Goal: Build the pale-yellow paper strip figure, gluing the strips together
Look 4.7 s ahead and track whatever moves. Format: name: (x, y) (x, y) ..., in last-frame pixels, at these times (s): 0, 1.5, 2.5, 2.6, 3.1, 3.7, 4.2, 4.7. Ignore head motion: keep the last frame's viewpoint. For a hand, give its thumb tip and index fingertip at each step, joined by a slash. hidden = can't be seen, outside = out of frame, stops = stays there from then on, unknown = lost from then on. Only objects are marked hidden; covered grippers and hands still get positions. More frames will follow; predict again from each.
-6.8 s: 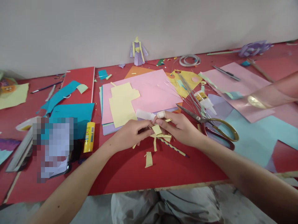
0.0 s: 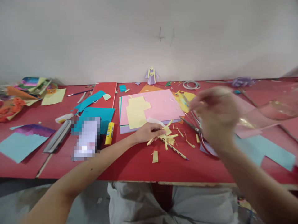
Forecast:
pale-yellow paper strip figure: (167, 131) (162, 128) stops
left hand: (167, 133)/(159, 137) (163, 131)/(161, 133) (162, 127)/(158, 131) stops
right hand: (189, 104)/(186, 99) (163, 124)/(161, 125) (161, 128)/(159, 128) (162, 127)/(160, 127) (163, 127)/(160, 122) (164, 129)/(161, 122) (164, 129)/(160, 123) (164, 128)/(164, 125)

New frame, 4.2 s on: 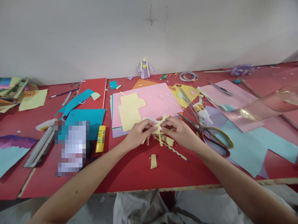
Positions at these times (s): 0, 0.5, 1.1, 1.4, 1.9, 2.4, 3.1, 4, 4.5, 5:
left hand: (157, 127)/(156, 130) (158, 127)/(154, 130) (158, 128)/(156, 130) (157, 127)/(155, 129) (156, 125)/(153, 127) (156, 125)/(154, 127) (159, 130)/(157, 123) stops
right hand: (161, 129)/(156, 123) (161, 128)/(160, 125) (161, 131)/(157, 121) (161, 129)/(157, 121) (163, 126)/(164, 116) (161, 126)/(158, 126) (161, 127)/(159, 128) (160, 129)/(158, 130) stops

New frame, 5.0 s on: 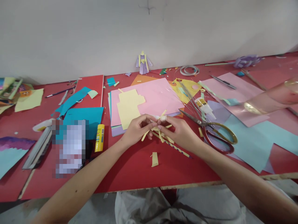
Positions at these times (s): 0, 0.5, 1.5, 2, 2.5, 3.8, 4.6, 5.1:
left hand: (157, 123)/(157, 122) (158, 124)/(157, 123) (159, 127)/(156, 126) (159, 127)/(156, 126) stops

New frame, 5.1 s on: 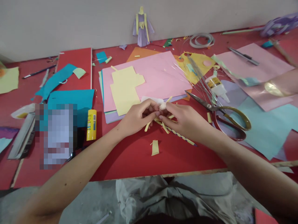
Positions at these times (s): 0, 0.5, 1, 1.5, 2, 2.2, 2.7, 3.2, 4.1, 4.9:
pale-yellow paper strip figure: (158, 117) (157, 117) (157, 116) (157, 116) (157, 115) (157, 115) (158, 113) (158, 113) (158, 107) (159, 108)
left hand: (160, 114)/(159, 113) (160, 113)/(158, 113) (161, 112)/(158, 113) (161, 111)/(159, 109) (161, 110)/(160, 109) (161, 110)/(160, 109) (160, 109)/(158, 108) (158, 109)/(158, 108) (156, 105)/(155, 102) (156, 107)/(156, 103)
right hand: (160, 117)/(164, 116) (160, 117)/(164, 117) (160, 116)/(165, 117) (160, 116)/(163, 117) (161, 115)/(162, 114) (161, 115)/(161, 113) (161, 114)/(162, 112) (162, 112)/(163, 112) (160, 113)/(163, 108) (160, 109)/(162, 111)

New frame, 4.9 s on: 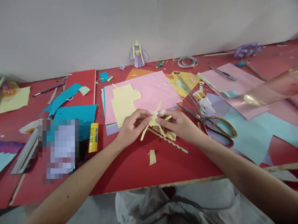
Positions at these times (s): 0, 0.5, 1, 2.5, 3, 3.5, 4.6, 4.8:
pale-yellow paper strip figure: (154, 120) (154, 120) (155, 119) (158, 125) (160, 121) (155, 115) stops
left hand: (151, 119)/(151, 116) (151, 120)/(152, 117) (153, 120)/(151, 119) (150, 125)/(155, 124) (147, 121)/(152, 120) (150, 119)/(151, 119) (152, 118)/(148, 120) (152, 118)/(148, 120)
right hand: (154, 121)/(157, 122) (154, 122)/(156, 123) (157, 120)/(157, 121) (160, 123)/(153, 120) (163, 120)/(152, 115) (159, 115)/(158, 121) (159, 113)/(171, 124) (159, 115)/(167, 124)

